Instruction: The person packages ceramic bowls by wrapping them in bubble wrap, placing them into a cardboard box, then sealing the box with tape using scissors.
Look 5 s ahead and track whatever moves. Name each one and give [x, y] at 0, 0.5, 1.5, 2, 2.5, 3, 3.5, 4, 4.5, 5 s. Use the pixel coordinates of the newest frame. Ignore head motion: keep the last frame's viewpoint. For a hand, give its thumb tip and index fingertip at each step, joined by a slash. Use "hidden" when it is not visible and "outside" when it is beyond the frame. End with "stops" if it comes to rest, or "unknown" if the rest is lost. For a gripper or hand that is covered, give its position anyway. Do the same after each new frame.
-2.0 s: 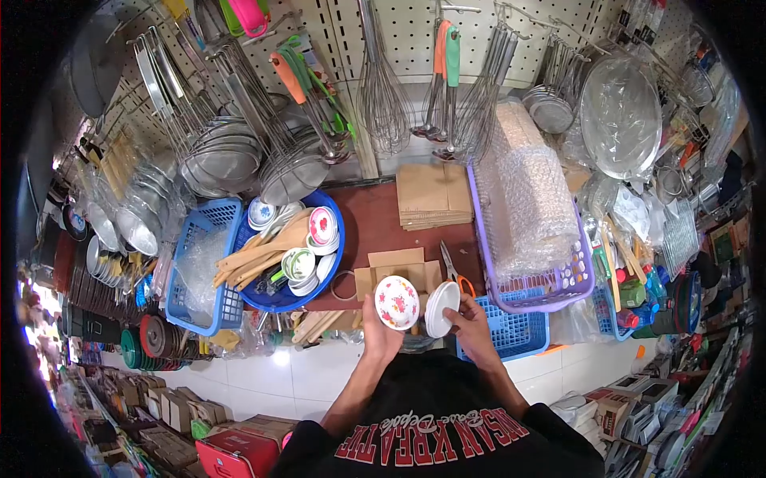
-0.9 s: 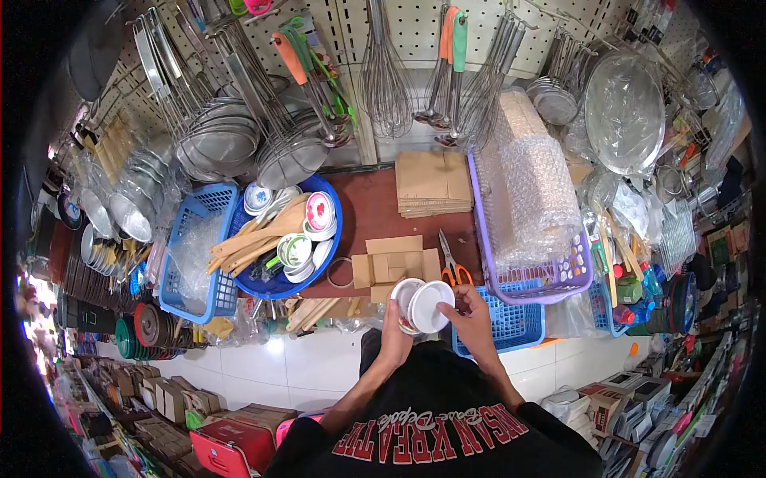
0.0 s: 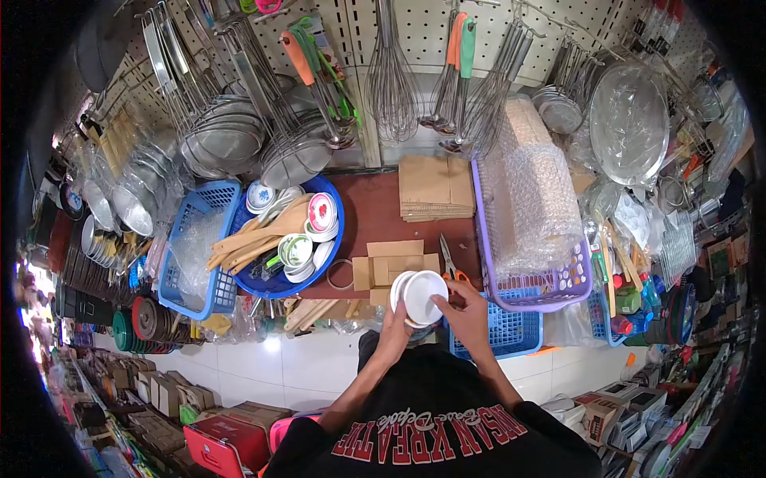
stack of small white floral bowls: [405, 296] [401, 289] [387, 262] [389, 259] [392, 264] [398, 258] stops
small white bowl: [425, 296] [445, 286] hidden hidden hidden hidden hidden hidden hidden hidden
left hand: [398, 300]/[404, 286] [381, 289]/[405, 282] [387, 277]/[390, 257] [382, 268]/[387, 257] [388, 270]/[389, 257] [372, 273]/[350, 256] [396, 294]/[379, 260] [393, 287]/[378, 258] [398, 283]/[375, 245] [394, 281]/[382, 261]
right hand: [436, 295]/[440, 283] [446, 290]/[450, 277] [419, 268]/[420, 253] [416, 270]/[417, 257] [419, 271]/[414, 259] [432, 257]/[438, 236] [433, 277]/[439, 259] [432, 282]/[430, 262] stops

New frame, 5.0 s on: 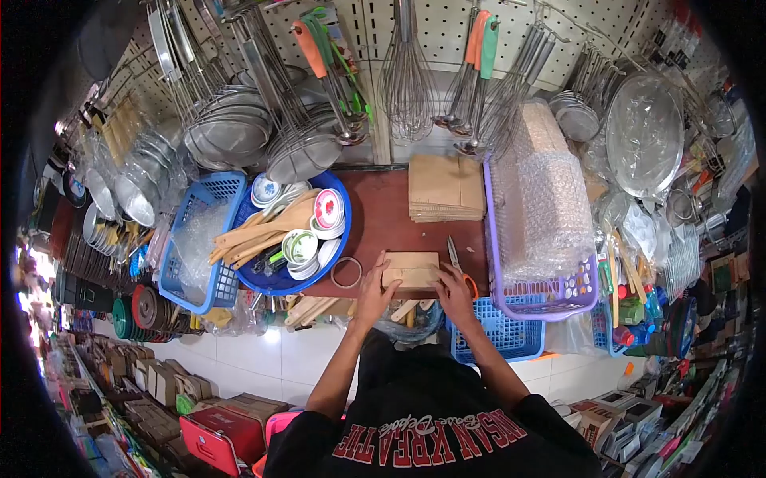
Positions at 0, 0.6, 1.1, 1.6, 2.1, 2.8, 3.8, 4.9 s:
roll of clear tape: [347, 272] [356, 284] [376, 309] [406, 324] [422, 322] [418, 322] [404, 330] [399, 333]
left hand: [400, 283]/[388, 262] [362, 296]/[357, 292] [388, 325]/[383, 317] [416, 353]/[408, 338] [428, 354]/[429, 344] [429, 352]/[425, 347] [410, 348]/[409, 335] [409, 335]/[403, 311]
right hand: [435, 283]/[435, 266] [433, 276]/[432, 259] [433, 279]/[433, 263] [420, 346]/[410, 323] [431, 350]/[419, 339] [431, 349]/[419, 342] [442, 328]/[442, 326] [417, 341]/[414, 332]

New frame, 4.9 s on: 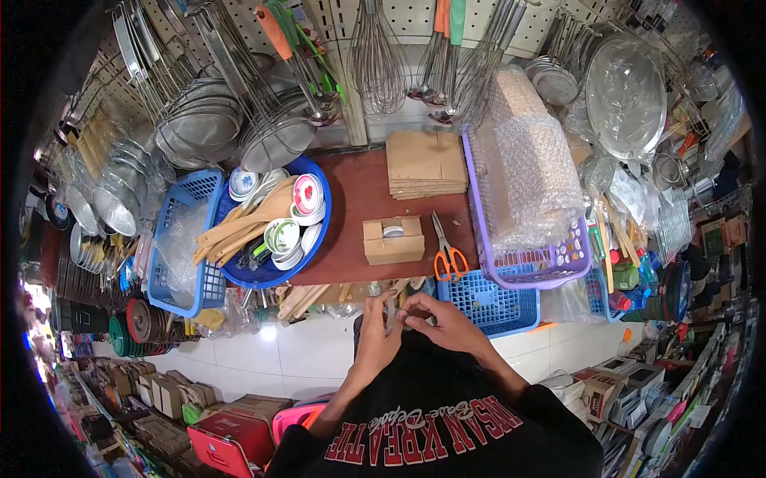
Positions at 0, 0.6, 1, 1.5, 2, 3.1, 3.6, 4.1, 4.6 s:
roll of clear tape: [390, 313] [378, 320] [357, 308] [373, 302] [366, 313] [341, 273] [334, 254] stops
orange-handled scissors: [445, 249] [444, 247] [441, 271] [444, 324] [425, 326] [444, 273] [445, 250] [436, 231] [436, 231]
strip of clear tape: hidden hidden hidden hidden hidden [366, 291] [364, 280] [402, 288] [404, 294]
left hand: [401, 315]/[392, 290] [386, 315]/[387, 315] [363, 301]/[366, 300] [356, 290]/[365, 292] [368, 302]/[372, 303] [373, 286]/[349, 255] [371, 279]/[350, 246] [404, 297]/[358, 257] [417, 300]/[376, 254]
right hand: [409, 320]/[405, 310] [443, 269]/[451, 258] [445, 290]/[449, 273] [458, 341]/[461, 306] [447, 332]/[444, 305] [449, 292]/[455, 277] [446, 266]/[454, 258] [420, 278]/[419, 270] [413, 291]/[409, 285]

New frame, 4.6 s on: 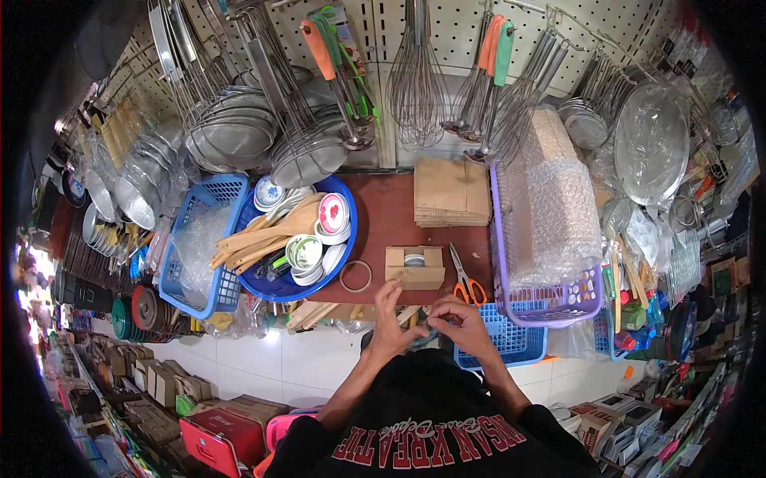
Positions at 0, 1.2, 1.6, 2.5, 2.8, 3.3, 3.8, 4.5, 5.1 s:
small brown cardboard box: [414, 268] [410, 270] [411, 271] [411, 270] [412, 269] [412, 269] [413, 272] [415, 277] [405, 309]
strip of clear tape: [423, 325] [400, 266] [398, 268] [397, 268] [396, 267] [395, 267] hidden hidden hidden
left hand: [434, 332]/[400, 285] [391, 273]/[391, 262] [393, 277]/[391, 261] [393, 278]/[391, 268] [392, 279]/[392, 274] [393, 280]/[394, 275] [391, 278]/[391, 276] [405, 310]/[383, 300] [387, 313]/[374, 309]
right hand: [432, 323]/[429, 317] [406, 263]/[409, 262] [399, 263]/[400, 262] [397, 264]/[401, 262] [397, 265]/[402, 262] [394, 264]/[403, 251] [390, 270]/[390, 252] [423, 256]/[438, 253] [425, 298]/[434, 288]

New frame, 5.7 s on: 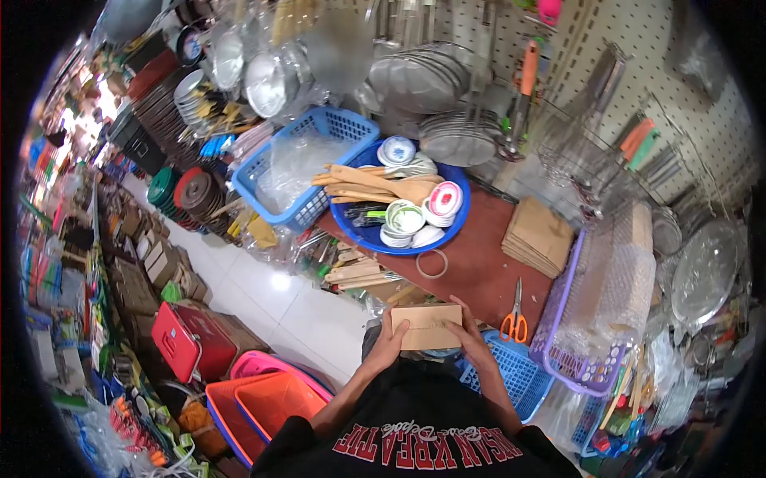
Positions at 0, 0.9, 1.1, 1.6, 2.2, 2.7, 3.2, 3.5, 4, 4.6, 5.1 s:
small brown cardboard box: [426, 326] [302, 254] [302, 243] [311, 213] [315, 209] [326, 219] [384, 266] [458, 298] [519, 327] [505, 322] [489, 317]
sheet of bubble wrap: hidden [277, 165] [277, 165] [299, 163] [300, 139] [266, 179] [334, 210] [416, 233] [487, 262] [477, 278] [481, 287]
left hand: [407, 321]/[395, 304] [263, 251]/[275, 237] [253, 221]/[274, 218] [315, 179]/[321, 172] [279, 146]/[287, 149] [240, 181]/[269, 170] [299, 212]/[331, 204] [396, 250]/[411, 234] [480, 276]/[480, 267] [453, 303]/[459, 292] [442, 300]/[440, 295]
right hand: [447, 324]/[451, 297] [322, 242]/[327, 225] [318, 228]/[324, 216] [330, 204]/[333, 197] [336, 198]/[339, 194] [350, 210]/[352, 203] [417, 263]/[416, 242] [492, 308]/[487, 284] [544, 345]/[536, 331] [529, 335]/[519, 323] [516, 330]/[509, 314]

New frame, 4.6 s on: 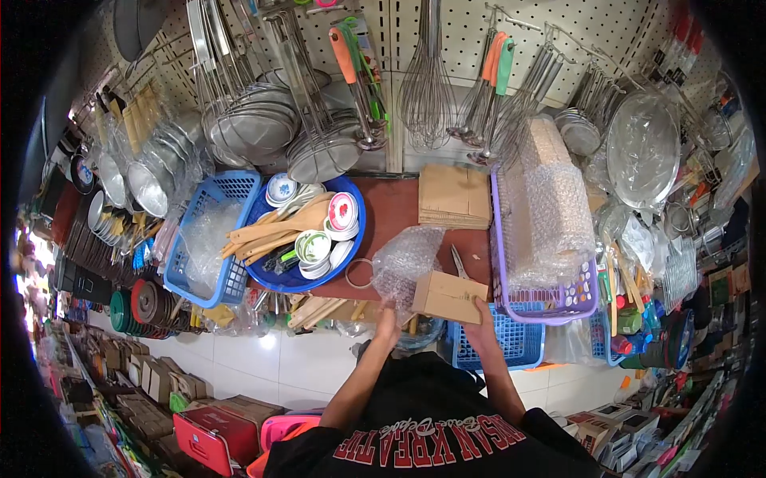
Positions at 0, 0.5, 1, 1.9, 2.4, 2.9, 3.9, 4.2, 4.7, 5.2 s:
small brown cardboard box: [450, 298] [435, 298] [441, 307] [440, 311] [439, 313] [443, 313] [448, 283] [431, 275] [409, 278] [411, 277]
sheet of bubble wrap: [406, 268] [416, 273] [428, 267] [408, 249] [407, 249] [402, 246] [399, 243] stops
left hand: [395, 302]/[397, 288] [385, 303]/[383, 298] [403, 272]/[405, 261] [385, 248]/[364, 235] [421, 244]/[410, 227] [415, 240]/[405, 216] [422, 249]/[410, 220] [411, 259]/[402, 229] stops

